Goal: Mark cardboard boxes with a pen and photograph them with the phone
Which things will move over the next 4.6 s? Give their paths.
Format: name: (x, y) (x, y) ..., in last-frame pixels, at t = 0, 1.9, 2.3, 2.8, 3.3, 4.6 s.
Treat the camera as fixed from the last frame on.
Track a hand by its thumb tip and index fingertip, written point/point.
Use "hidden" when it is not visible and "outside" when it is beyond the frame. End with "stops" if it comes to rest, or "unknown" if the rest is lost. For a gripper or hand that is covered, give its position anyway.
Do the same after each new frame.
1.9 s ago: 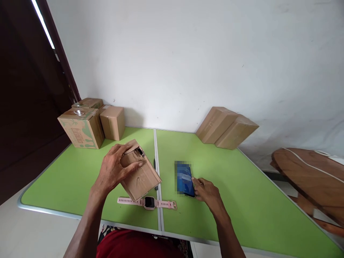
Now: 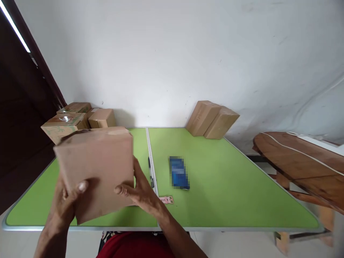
small cardboard box with torn corner: (97, 172) (55, 164) (62, 160) (58, 152) (74, 150) (74, 150)
left hand: (86, 177)/(80, 156) (51, 135)/(35, 144) (45, 148)/(30, 143) (73, 166)/(54, 162) unknown
right hand: (114, 190)/(125, 151) (35, 200)/(59, 170) (53, 191)/(74, 162) (60, 177)/(77, 154) (179, 144)/(173, 142) unknown

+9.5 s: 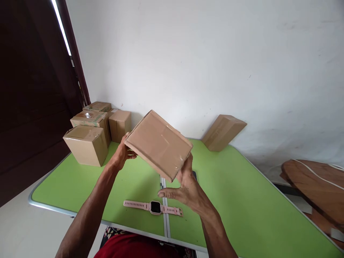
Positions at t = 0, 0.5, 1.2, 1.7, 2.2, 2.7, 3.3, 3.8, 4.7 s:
larger cardboard box with blackened corner: (159, 145) (167, 148) (169, 153) (159, 153) (149, 158) (140, 163) (137, 163) (134, 164) (133, 163)
left hand: (131, 133)/(135, 141) (130, 148)/(134, 161) (108, 148)/(132, 141) (136, 160)/(117, 138) unknown
right hand: (157, 188)/(181, 142) (181, 163)/(189, 143) (196, 152)/(186, 150) (178, 165)/(171, 161) (155, 146)/(158, 138) (151, 144)/(147, 141) (149, 151)/(144, 143) (144, 149)/(140, 142) (141, 149)/(139, 142)

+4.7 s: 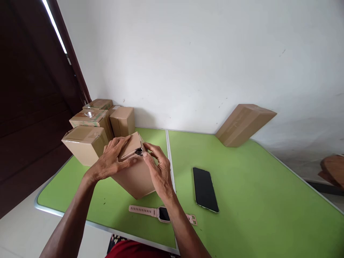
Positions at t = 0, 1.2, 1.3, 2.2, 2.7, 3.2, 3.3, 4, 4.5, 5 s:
pen with black cap: hidden hidden (173, 166) (124, 162) (118, 160) (122, 162) hidden (175, 182) (179, 184) (179, 184)
left hand: (136, 157)/(132, 137) (137, 161)/(131, 134) (136, 158)/(130, 134) (137, 161)/(131, 134) (137, 161)/(131, 134) (136, 161)/(131, 134) (137, 161)/(130, 134) (139, 159)/(132, 134) (143, 161)/(134, 134) (142, 163)/(135, 135)
right hand: (143, 152)/(142, 143) (170, 162)/(170, 169) (178, 154)/(176, 159) (147, 156)/(142, 150) (146, 156)/(141, 151) (152, 156)/(148, 151) (153, 156)/(149, 151) (180, 170)/(170, 169) (191, 183)/(199, 178) (194, 189)/(202, 193)

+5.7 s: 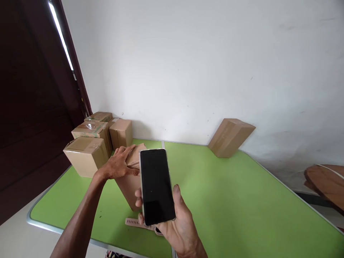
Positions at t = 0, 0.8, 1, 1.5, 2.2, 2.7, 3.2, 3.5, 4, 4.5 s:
larger cardboard box with blackened corner: (131, 178) (129, 176) (131, 177) (144, 178) (144, 178) (141, 179) (142, 167) (134, 180) (101, 203) (90, 196)
smartphone: (157, 186) (153, 182) (156, 183) (186, 184) (199, 206) stops
left hand: (136, 172)/(136, 147) (136, 173)/(138, 147) (137, 174)/(138, 147) (145, 175)/(140, 146) (146, 177)/(141, 147) (142, 176)/(139, 146) (122, 175)/(124, 153) (119, 193)/(122, 174) (85, 198)/(104, 197) (74, 205)/(80, 177)
right hand: (173, 185)/(145, 186) (168, 177)/(142, 180) (171, 178)/(145, 180) (195, 180)/(179, 181) (205, 202)/(202, 206) (156, 192)/(163, 161) (154, 169)/(155, 150) (153, 179)/(155, 151) (124, 202)/(139, 164) (135, 183)/(125, 189)

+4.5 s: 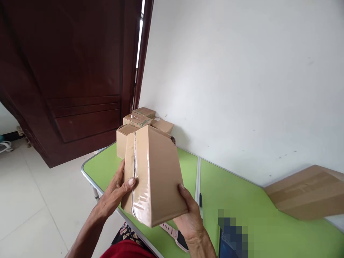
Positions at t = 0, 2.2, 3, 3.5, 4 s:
larger cardboard box with blackened corner: (153, 174) (192, 162) stops
taped cardboard box with white label: (306, 192) (306, 192) (332, 196) (281, 196) (208, 200)
left hand: (133, 174)/(129, 155) (227, 194)/(219, 176) (333, 184)/(308, 181) (260, 208)/(246, 183) (184, 224)/(176, 185)
right hand: (179, 183)/(163, 183) (288, 231)/(273, 224) (297, 194)/(327, 207) (273, 217)/(258, 193) (197, 229)/(186, 211)

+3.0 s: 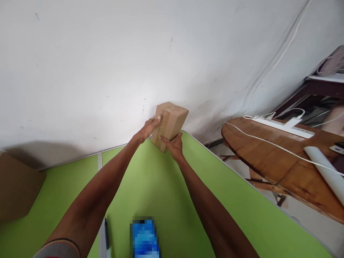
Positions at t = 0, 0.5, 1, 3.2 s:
taped cardboard box with white label: (169, 125) (101, 255) hidden hidden
left hand: (162, 121)/(158, 122) outside/(83, 233) unknown
right hand: (159, 137)/(172, 130) outside/(94, 247) unknown

